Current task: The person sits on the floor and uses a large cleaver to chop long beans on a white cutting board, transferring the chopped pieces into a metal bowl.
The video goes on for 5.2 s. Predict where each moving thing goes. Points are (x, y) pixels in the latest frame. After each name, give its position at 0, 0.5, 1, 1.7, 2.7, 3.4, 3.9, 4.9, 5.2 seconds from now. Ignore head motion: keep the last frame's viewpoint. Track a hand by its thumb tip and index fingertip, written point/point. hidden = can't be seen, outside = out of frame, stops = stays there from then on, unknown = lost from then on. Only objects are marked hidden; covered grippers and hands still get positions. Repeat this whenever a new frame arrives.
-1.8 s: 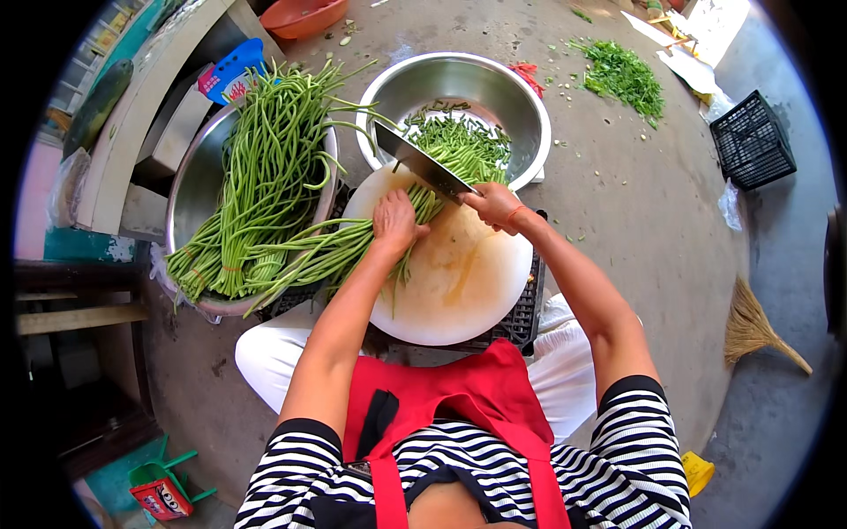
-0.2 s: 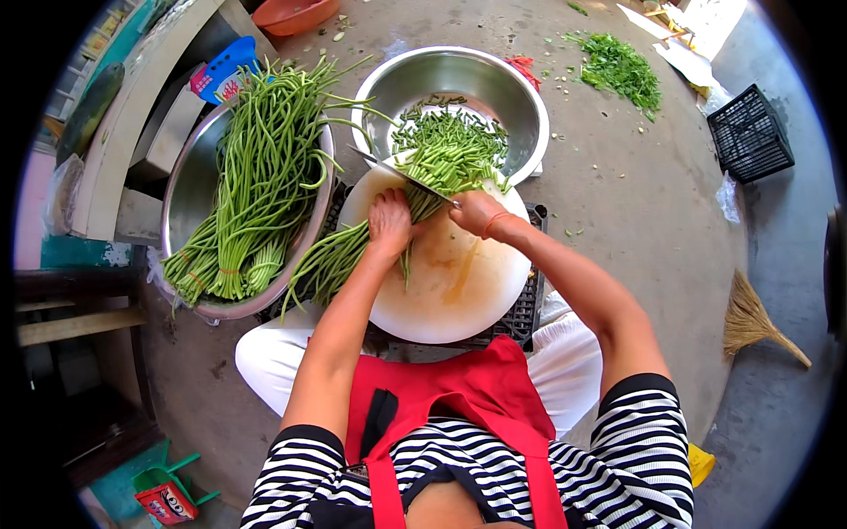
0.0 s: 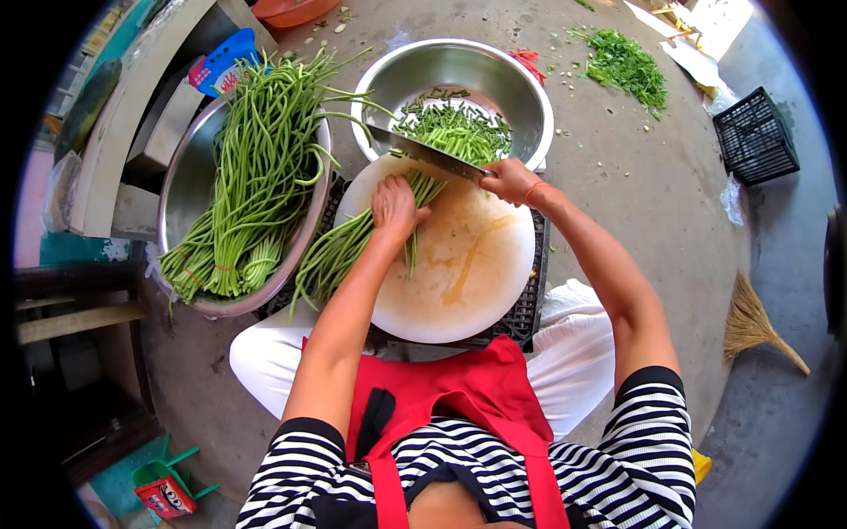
large cleaver with wooden handle: (430, 155) (452, 171) (437, 137) (411, 161) (417, 137) (422, 142) (439, 174) (423, 145) (442, 163)
bunch of long green beans: (360, 233) (371, 219) (376, 215) (368, 230) (379, 227) (386, 226) (392, 230) (400, 226) (405, 212)
right hand: (481, 181)/(485, 189) (509, 197)/(514, 201) (473, 184)/(475, 190) (453, 185)/(461, 189) (456, 181)/(463, 192) (463, 170)/(475, 175) (485, 202)/(495, 208) (462, 178)/(472, 183) (489, 194)/(498, 204)

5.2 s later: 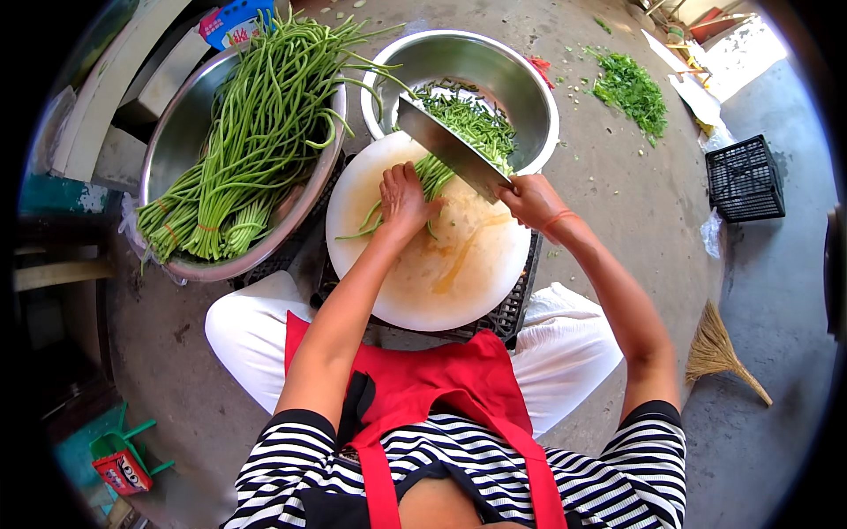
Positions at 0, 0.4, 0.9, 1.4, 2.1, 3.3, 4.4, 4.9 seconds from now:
large cleaver with wooden handle: (454, 149) (425, 129) (410, 150) (413, 180) (395, 179) (420, 184) (536, 163) (510, 137)
bunch of long green beans: (405, 193) (403, 201) (402, 205) (401, 210) (397, 222) (392, 226) hidden hidden
pile of chopped bean pieces: hidden (465, 151) (465, 151) (465, 151) (465, 151) (465, 151) (431, 170) (454, 142)
left hand: (437, 191)/(414, 164) (432, 199)/(415, 168) (424, 207)/(410, 180) (407, 217)/(399, 197) (393, 231)/(387, 216) (379, 243)/(377, 234) (427, 221)/(382, 175) (465, 121)/(447, 97)
right hand: (496, 188)/(502, 199) (456, 172)/(464, 179) (450, 194)/(461, 199) (457, 217)/(467, 222) (435, 226)/(446, 231) (450, 236)/(457, 241) (529, 213)/(526, 220) (504, 180)/(499, 186)

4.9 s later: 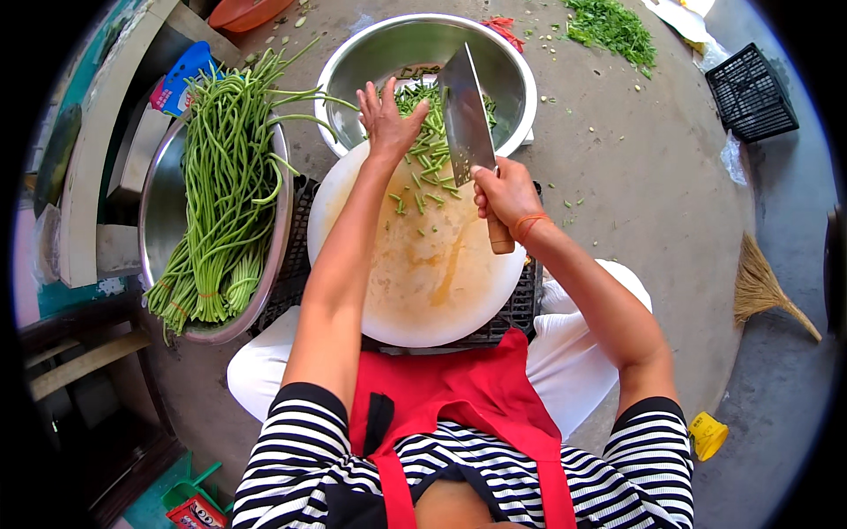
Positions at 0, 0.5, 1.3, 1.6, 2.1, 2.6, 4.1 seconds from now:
large cleaver with wooden handle: (467, 116) (484, 90) (426, 148) (415, 182) (406, 194) (392, 197) (425, 183)
bunch of long green beans: (221, 205) (221, 205) (221, 205) (218, 214) (226, 230) (191, 236) (309, 246)
pile of chopped bean pieces: (426, 132) (427, 109) stops
left hand: (420, 110)/(394, 91) (459, 403)/(450, 406) (435, 371)/(434, 367) (217, 277)/(203, 272) (223, 290)/(192, 280) (183, 296)/(188, 297) (408, 288)/(411, 235)
right hand: (473, 168)/(471, 175) (498, 148)/(501, 161) (478, 179)/(460, 157) (485, 215)/(465, 188) (485, 233)/(448, 203) (436, 237)/(422, 212) (509, 222)/(515, 208)

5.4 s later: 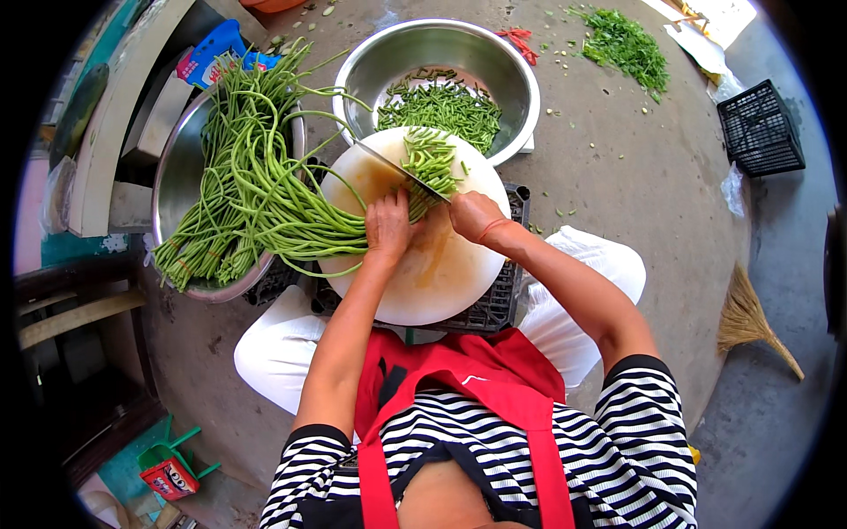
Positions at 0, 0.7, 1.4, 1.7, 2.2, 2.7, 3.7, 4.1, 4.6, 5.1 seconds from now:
large cleaver with wooden handle: (402, 172) (421, 176) (395, 174) (460, 164) (458, 184) (479, 186) stops
small bundle of bean ends: hidden hidden (426, 175) (426, 175) (375, 168) (403, 177) (394, 142) hidden hidden hidden
red rubber band: hidden hidden hidden hidden hidden (405, 181) (401, 144) (423, 106) (417, 121) (418, 121)
left hand: (415, 222)/(404, 197) (409, 214)/(391, 193) (407, 221)/(391, 190) (428, 216)/(409, 166) (386, 172)/(372, 157) (392, 173)/(397, 156) (404, 132)/(399, 119) (430, 103)/(391, 79) (401, 121)/(404, 124) (402, 114)/(407, 115)
right hand: (457, 210)/(463, 216) (482, 221)/(489, 225) (442, 210)/(444, 211) (484, 213)/(485, 200) (484, 240)/(481, 215) (425, 171)/(421, 169) (418, 140)/(423, 135) (433, 105)/(431, 109) (438, 113)/(435, 116) (431, 121)/(427, 125)

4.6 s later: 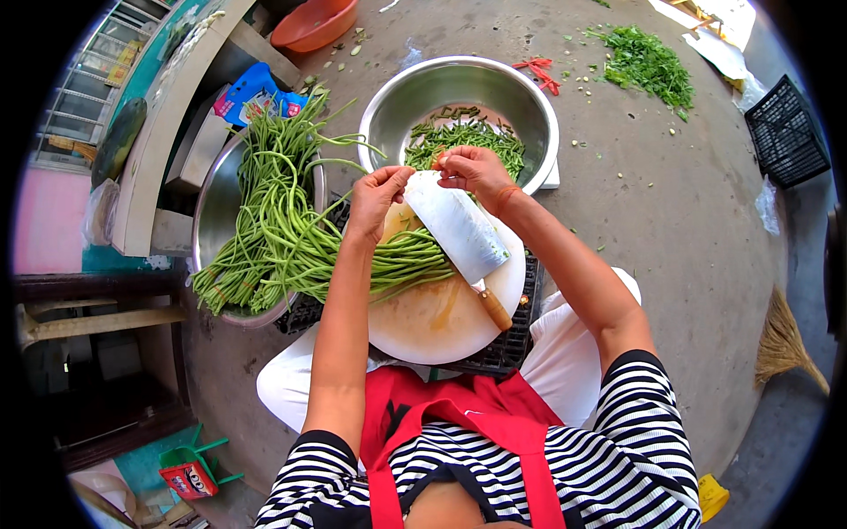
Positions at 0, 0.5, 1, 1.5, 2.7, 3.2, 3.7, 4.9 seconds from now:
large cleaver with wooden handle: (457, 226) (457, 226) (457, 226) (457, 226) (442, 223) (440, 222) (441, 224) (426, 220)
red rubber band: (423, 168) (423, 169) (405, 178) hidden hidden hidden hidden hidden
left hand: (408, 169)/(413, 171) (407, 163)/(413, 163) (373, 167)/(392, 166) (437, 196)/(432, 168) (411, 276)/(399, 240) (422, 245)/(408, 214) (400, 226)/(405, 220) (426, 237)/(405, 220)
right hand: (442, 160)/(440, 163) (434, 169)/(432, 172) (426, 177)/(423, 179) (422, 199)/(409, 194) (480, 283)/(479, 249) (474, 275)/(472, 255) (481, 273)/(475, 256) (497, 259)/(487, 245)

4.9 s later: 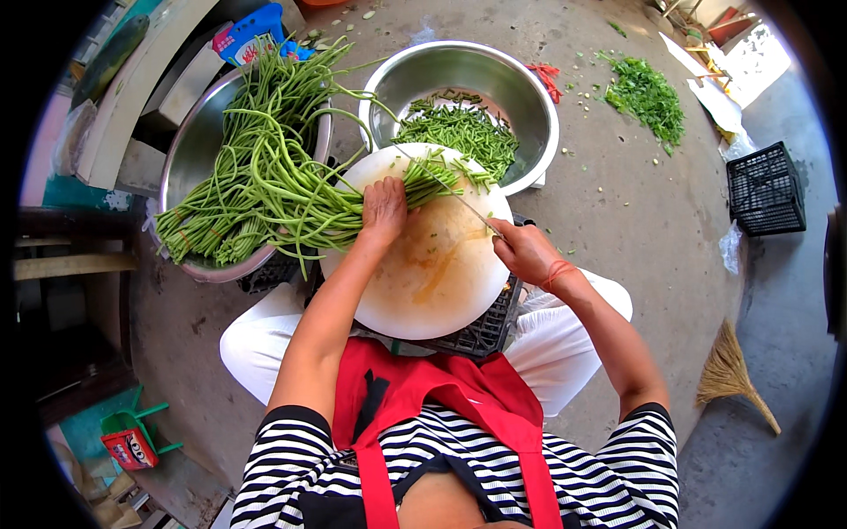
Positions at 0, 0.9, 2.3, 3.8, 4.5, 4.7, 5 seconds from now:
large cleaver with wooden handle: (447, 189) (431, 192) (407, 189) (435, 159) (400, 159) (411, 168) (412, 190)
bunch of long green beans: (318, 208) (316, 214) (311, 208) (330, 205) (325, 218) (321, 225) (324, 226)
left hand: (416, 209)/(399, 188) (414, 214)/(399, 192) (403, 227)/(386, 202) (438, 219)/(401, 166) (412, 219)/(394, 188) (407, 220)/(387, 194) (409, 220)/(390, 198)
right hand: (499, 240)/(489, 227) (485, 233)/(485, 244) (454, 240)/(456, 248) (485, 202)/(493, 211) (448, 199)/(453, 201) (461, 213)/(466, 220) (470, 230)/(475, 239)

